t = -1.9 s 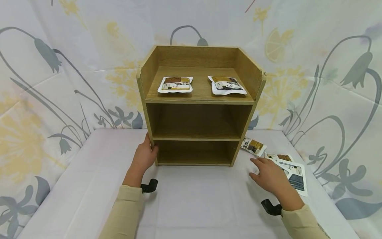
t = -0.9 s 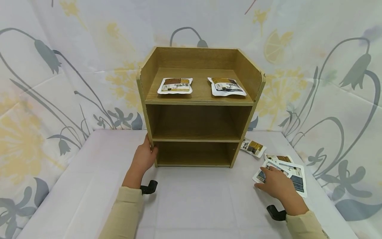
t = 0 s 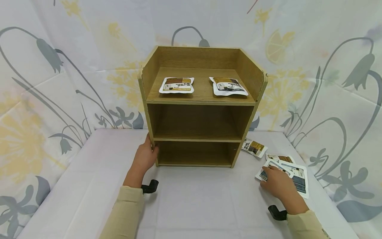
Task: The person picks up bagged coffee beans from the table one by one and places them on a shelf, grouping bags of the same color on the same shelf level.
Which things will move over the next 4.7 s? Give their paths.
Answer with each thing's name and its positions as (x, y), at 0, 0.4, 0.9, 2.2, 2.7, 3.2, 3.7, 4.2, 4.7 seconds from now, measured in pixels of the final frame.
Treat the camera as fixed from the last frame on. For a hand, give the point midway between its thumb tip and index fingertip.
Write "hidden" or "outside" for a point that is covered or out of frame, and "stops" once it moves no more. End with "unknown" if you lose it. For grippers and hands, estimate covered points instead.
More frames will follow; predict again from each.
white coffee bag with blue-gray label: (273, 171) (277, 167) (277, 163) (266, 163) (259, 161) (248, 158) (236, 155) (227, 153) (217, 150)
right hand: (264, 176) (266, 171) (270, 162) (274, 157) (268, 155) (260, 153) (249, 149) (240, 147) (231, 145)

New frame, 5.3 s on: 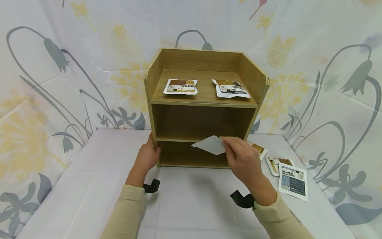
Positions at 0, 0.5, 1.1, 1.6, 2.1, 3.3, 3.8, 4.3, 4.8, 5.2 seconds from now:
white coffee bag with blue-gray label: (211, 145) (203, 139) (197, 131) (193, 130) (186, 132) (183, 130) (181, 128) (180, 124) stops
right hand: (223, 141) (217, 135) (210, 128) (205, 129) (194, 135) (183, 137) (180, 136) (177, 134) stops

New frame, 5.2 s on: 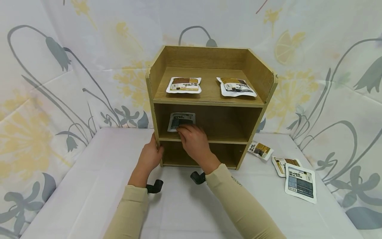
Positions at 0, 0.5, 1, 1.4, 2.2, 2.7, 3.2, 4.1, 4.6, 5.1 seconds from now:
right hand: (179, 132) (183, 134) (192, 138) (199, 142) (210, 147) (217, 150) (224, 154) (242, 162) (248, 166) (258, 170)

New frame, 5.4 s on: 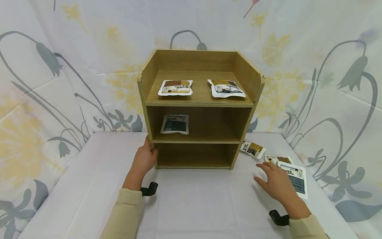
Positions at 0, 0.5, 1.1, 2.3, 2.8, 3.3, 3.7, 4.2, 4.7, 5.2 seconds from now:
white coffee bag with blue-gray label: (294, 179) (294, 179) (294, 179) (293, 177) (287, 177) (285, 175) (280, 172) (275, 173) (270, 173) (262, 170)
right hand: (256, 170) (265, 175) (274, 179) (282, 179) (282, 181) (280, 178) (281, 174) (281, 170) (277, 168) (271, 165)

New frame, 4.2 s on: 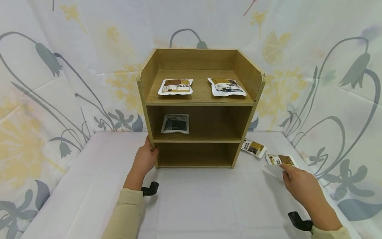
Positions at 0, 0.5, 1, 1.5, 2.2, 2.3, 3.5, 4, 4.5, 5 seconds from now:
white coffee bag with blue-gray label: (276, 172) (272, 172) (264, 169) (259, 164) (250, 157) (248, 156) (233, 141) (228, 139) (226, 136) (220, 137)
right hand: (282, 169) (279, 167) (272, 164) (269, 158) (263, 154) (261, 154) (247, 142) (243, 139) (240, 138) (230, 141)

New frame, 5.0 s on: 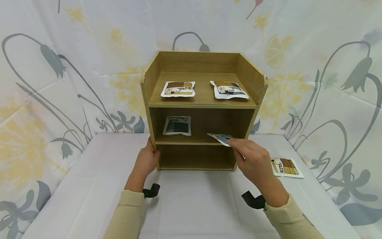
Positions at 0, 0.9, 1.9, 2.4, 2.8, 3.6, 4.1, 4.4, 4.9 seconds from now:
white coffee bag with blue-gray label: (223, 139) (220, 134) (219, 127) stops
right hand: (232, 144) (218, 143) (214, 135) (214, 134) (215, 135) (219, 141) (225, 145) (228, 147) (235, 151)

